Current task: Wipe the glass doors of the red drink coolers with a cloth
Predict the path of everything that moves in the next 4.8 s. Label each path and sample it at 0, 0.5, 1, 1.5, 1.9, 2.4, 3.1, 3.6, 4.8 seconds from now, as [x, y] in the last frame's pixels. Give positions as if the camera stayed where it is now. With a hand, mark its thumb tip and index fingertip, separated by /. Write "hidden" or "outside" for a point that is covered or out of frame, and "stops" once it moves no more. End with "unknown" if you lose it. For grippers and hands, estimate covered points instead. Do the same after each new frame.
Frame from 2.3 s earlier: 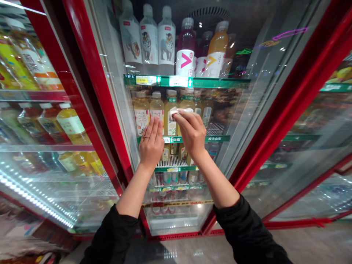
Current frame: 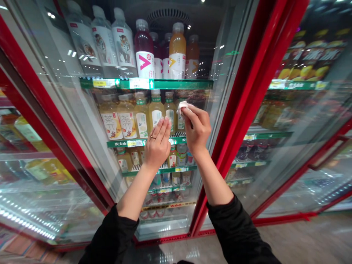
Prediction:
small white cloth: [182, 108] [190, 111] [196, 115] [204, 116] [211, 102] [218, 111] [205, 116] [205, 116] [187, 127]
left hand: [163, 138]/[170, 123] [174, 137]/[181, 121] [182, 136]/[192, 120] [186, 136]/[199, 121] [185, 137]/[197, 121] [186, 137]/[198, 121] [180, 141]/[191, 125] [172, 142]/[180, 127] [147, 148]/[150, 133]
right hand: [187, 116]/[180, 109] [194, 118]/[187, 113] [202, 121]/[194, 116] [209, 121]/[202, 117] [217, 108]/[207, 106] [221, 118]/[212, 115] [211, 122]/[204, 119] [208, 122]/[203, 119] [191, 132]/[185, 130]

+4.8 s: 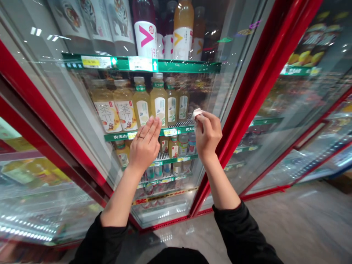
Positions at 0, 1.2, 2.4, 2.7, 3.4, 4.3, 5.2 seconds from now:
small white cloth: [197, 114] [188, 99] [163, 112] [166, 99] [141, 119] [127, 122] [101, 120]
left hand: [153, 138]/[161, 122] [140, 139]/[144, 121] [99, 131]/[96, 116] [97, 132]/[91, 118] [88, 134]/[79, 119] [79, 139]/[66, 123] [64, 140]/[46, 120]
right hand: [201, 119]/[194, 117] [192, 106]/[184, 105] [167, 118]/[160, 116] [169, 108]/[161, 105] [145, 124]/[135, 120] [132, 125]/[123, 122] [108, 124]/[91, 119]

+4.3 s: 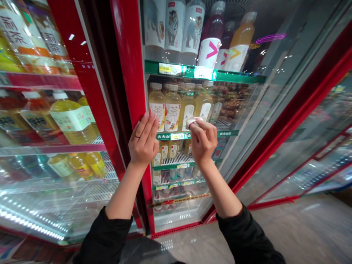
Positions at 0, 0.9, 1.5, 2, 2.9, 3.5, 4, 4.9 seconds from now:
small white cloth: [191, 122] [177, 119] [158, 114] [148, 106] [159, 114] [152, 128] [151, 128] [173, 119]
left hand: [149, 135]/[159, 119] [142, 135]/[149, 116] [139, 134]/[143, 115] [142, 133]/[140, 116] [141, 135]/[140, 117] [147, 142]/[142, 128] [148, 144]/[142, 131] [154, 145]/[162, 131]
right hand: [195, 125]/[187, 122] [180, 123]/[171, 117] [163, 121]/[152, 117] [155, 118]/[144, 112] [164, 120]/[153, 116] [159, 133]/[148, 129] [157, 136]/[146, 132] [177, 125]/[168, 119]

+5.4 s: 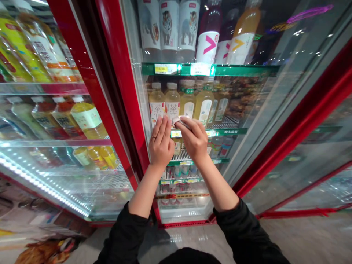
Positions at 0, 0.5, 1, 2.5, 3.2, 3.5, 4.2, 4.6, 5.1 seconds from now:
small white cloth: [178, 122] [190, 123] [197, 124] [235, 122] [261, 107] [262, 120] [274, 110] [268, 120] [289, 119]
left hand: [164, 137]/[170, 121] [174, 134]/[183, 117] [182, 133]/[195, 116] [212, 134]/[233, 117] [228, 133]/[256, 116] [234, 135]/[264, 119] [240, 139]/[270, 124] [259, 138]/[291, 124] [275, 128]/[302, 115]
right hand: [183, 127]/[174, 121] [194, 129]/[186, 124] [200, 129]/[192, 125] [236, 128]/[233, 122] [262, 115]/[258, 109] [264, 125]/[261, 120] [280, 116]/[268, 113] [275, 124]/[266, 121] [287, 133]/[295, 118]

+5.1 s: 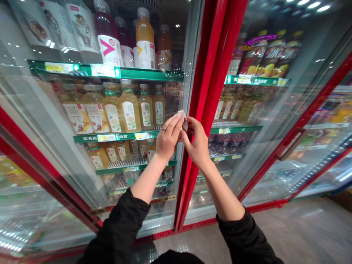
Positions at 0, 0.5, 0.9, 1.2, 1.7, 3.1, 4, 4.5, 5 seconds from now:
small white cloth: [182, 119] [182, 124] [174, 131] [175, 133] [181, 125] [163, 125] [153, 130] [145, 128] [135, 129]
left hand: [179, 128]/[185, 115] [177, 126]/[190, 116] [171, 132]/[184, 124] [181, 150]/[178, 128] [175, 132]/[188, 124] [163, 131]/[170, 123] [152, 136]/[157, 129] [146, 132]/[150, 126] [135, 134]/[138, 126]
right hand: [183, 132]/[185, 117] [196, 132]/[196, 116] [196, 133]/[195, 117] [196, 133]/[194, 116] [196, 133]/[194, 116] [189, 139]/[184, 128] [185, 140]/[177, 128] [182, 142]/[177, 127] [153, 143]/[162, 129]

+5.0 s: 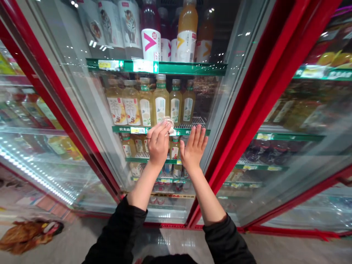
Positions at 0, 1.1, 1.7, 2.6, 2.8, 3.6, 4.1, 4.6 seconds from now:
small white cloth: [169, 126] [158, 124] [149, 119] [125, 122] [121, 114] [94, 122] [81, 121] [88, 121]
left hand: [168, 131]/[173, 124] [156, 132]/[161, 124] [146, 126]/[153, 119] [124, 129]/[126, 122] [118, 121]/[122, 113] [93, 128]/[93, 120] [82, 127]/[84, 119] [86, 130]/[89, 122]
right hand: [181, 141]/[194, 128] [165, 139]/[174, 123] [159, 139]/[169, 124] [140, 138]/[147, 124] [138, 139]/[147, 123] [114, 139]/[113, 122] [109, 139]/[107, 120] [109, 139]/[107, 122]

